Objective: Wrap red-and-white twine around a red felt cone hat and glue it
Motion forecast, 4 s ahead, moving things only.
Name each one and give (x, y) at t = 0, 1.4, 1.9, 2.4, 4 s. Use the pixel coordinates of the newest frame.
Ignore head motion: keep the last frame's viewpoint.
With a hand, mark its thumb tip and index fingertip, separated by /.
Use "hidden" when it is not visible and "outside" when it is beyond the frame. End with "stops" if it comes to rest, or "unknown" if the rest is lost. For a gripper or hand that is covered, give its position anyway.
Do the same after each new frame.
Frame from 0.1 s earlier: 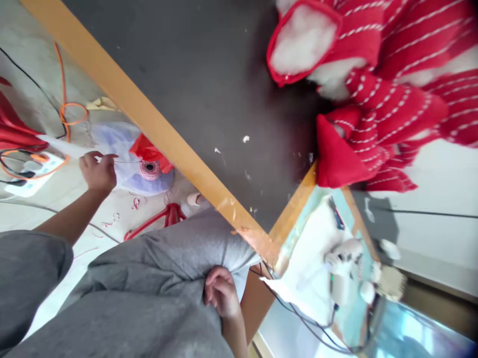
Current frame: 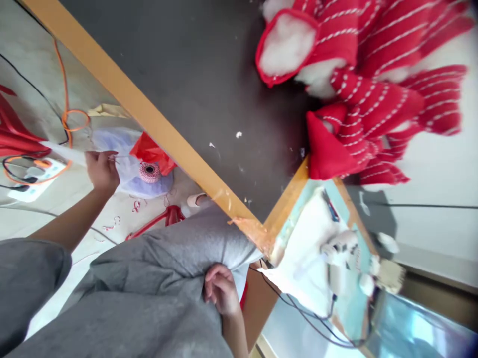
red felt cone hat: (326, 151) (326, 151) (326, 151) (326, 151) (308, 276)
red-and-white twine: (125, 159) hidden outside outside (286, 335)

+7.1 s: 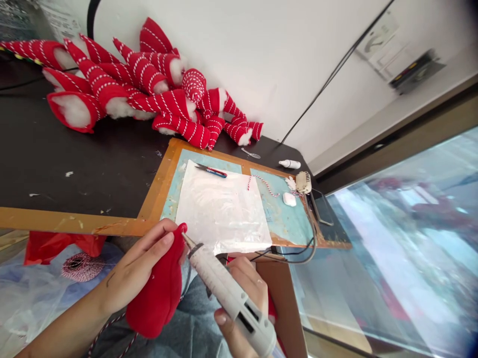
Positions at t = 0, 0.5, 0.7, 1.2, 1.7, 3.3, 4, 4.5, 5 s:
red felt cone hat: (159, 286) (157, 288) (156, 287) (154, 284) (139, 254) (143, 293) (194, 293) (188, 281) (190, 283)
red-and-white twine: (112, 323) (110, 323) (106, 326) (124, 341) (143, 314) (163, 324) (145, 305) (154, 307) (147, 305)
white hot glue gun: (228, 291) (226, 283) (237, 279) (256, 210) hidden (245, 192) (248, 200) stops
left hand: (177, 230)/(178, 241) (175, 231)/(177, 248) (176, 228)/(175, 247) (157, 230)/(165, 235) (149, 247)/(152, 244) (143, 253)/(132, 244) (169, 234)/(146, 195) (176, 253)/(164, 210) (175, 243)/(170, 242)
right hand: (218, 320)/(220, 304) (216, 309)/(215, 294) (227, 290)/(227, 277) (246, 222)/(244, 223) unknown

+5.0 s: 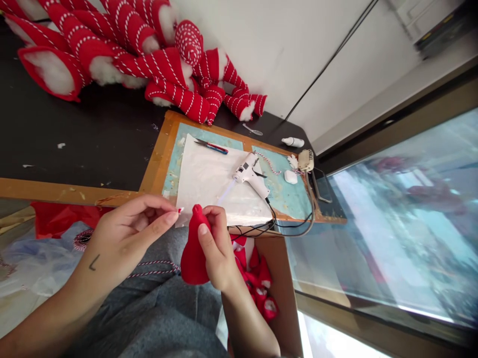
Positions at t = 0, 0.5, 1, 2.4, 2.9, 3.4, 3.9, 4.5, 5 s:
red felt cone hat: (195, 249) (200, 241) (196, 235) (195, 256) (195, 263) (192, 266) (189, 261) (196, 257) (190, 261)
left hand: (178, 211)/(173, 212) (192, 213)/(184, 220) (187, 206)/(186, 201) (182, 229)/(173, 232) (188, 226)/(180, 232) (187, 227)/(193, 214) (192, 231)/(192, 231) (190, 228)/(197, 219) (190, 231)/(194, 224)
right hand: (198, 224)/(198, 217) (193, 228)/(196, 223) (189, 230)/(192, 224) (186, 236)/(189, 232) (197, 227)/(199, 215) (195, 229)/(196, 217) (186, 236)/(201, 206) (199, 241)/(190, 233) (186, 246)/(188, 240)

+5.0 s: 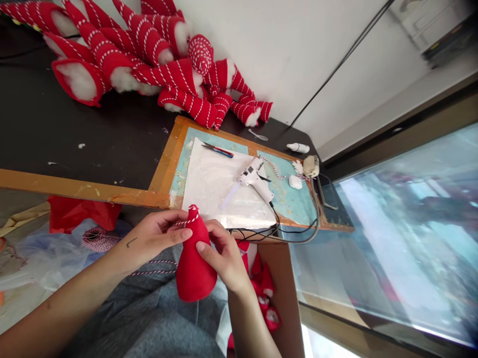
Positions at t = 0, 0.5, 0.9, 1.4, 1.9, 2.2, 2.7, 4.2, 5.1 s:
red felt cone hat: (195, 259) (195, 246) (196, 262) (195, 255) (191, 252) (189, 244) (194, 241) (191, 251) (188, 231)
right hand: (192, 243)/(193, 238) (177, 257)/(196, 225) (197, 240)/(191, 229) (192, 241)/(187, 236) (189, 239)/(187, 229) (183, 244)/(193, 220) (184, 251)/(194, 225) (193, 248)/(184, 232) (180, 248)/(195, 224)

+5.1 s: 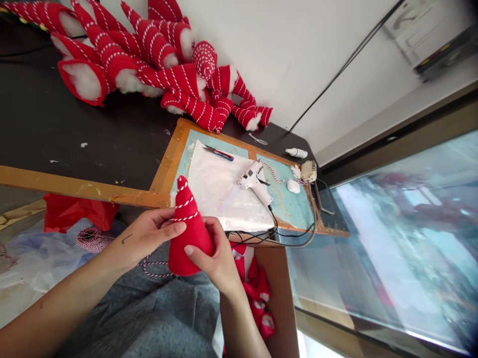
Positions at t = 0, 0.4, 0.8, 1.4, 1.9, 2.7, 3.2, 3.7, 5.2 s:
red felt cone hat: (188, 233) (197, 226) (190, 248) (190, 241) (196, 229) (197, 228) (194, 228) (197, 216) (195, 211)
red-and-white twine: (152, 266) (153, 267) (157, 262) (161, 258) (164, 260) (164, 261) (165, 261) (186, 221) (186, 218)
left hand: (192, 226)/(197, 221) (176, 214)/(167, 225) (185, 224)/(194, 225) (184, 221)/(194, 220) (187, 216)/(193, 215) (192, 221)/(195, 217) (184, 224)/(196, 222) (185, 212)/(186, 208) (188, 217)/(189, 209)
right hand: (180, 250)/(195, 226) (191, 238)/(203, 223) (210, 235)/(182, 237) (211, 228)/(188, 229) (210, 229)/(200, 223) (228, 222)/(202, 220) (216, 226)/(191, 225) (200, 233)/(209, 218) (218, 224)/(209, 217)

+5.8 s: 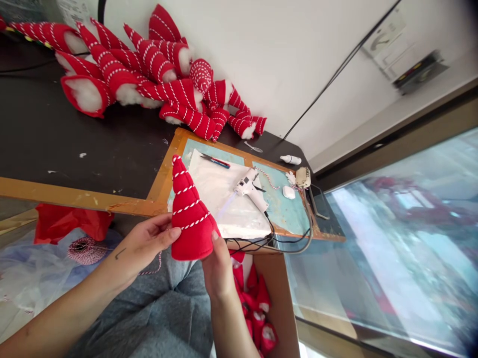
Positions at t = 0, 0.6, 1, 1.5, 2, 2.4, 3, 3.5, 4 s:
red felt cone hat: (190, 217) (193, 214) (197, 210) (195, 211) (203, 217) (202, 224) (207, 231) (204, 236) (208, 201)
red-and-white twine: (187, 226) (187, 234) (190, 230) (189, 233) (190, 235) (192, 239) (185, 245) (179, 245) (191, 217)
left hand: (186, 226)/(189, 222) (187, 226)/(186, 221) (186, 224)/(183, 216) (184, 224)/(179, 223) (182, 229)/(180, 225) (182, 231)/(179, 227) (169, 228)/(165, 235) (174, 228)/(167, 236) (184, 208)/(170, 206)
right hand: (213, 228)/(198, 222) (212, 228)/(199, 218) (196, 239)/(206, 219) (215, 226)/(205, 216) (219, 227)/(200, 222) (207, 242)/(200, 219) (195, 245)/(207, 226) (195, 247)/(202, 225) (206, 213)/(216, 190)

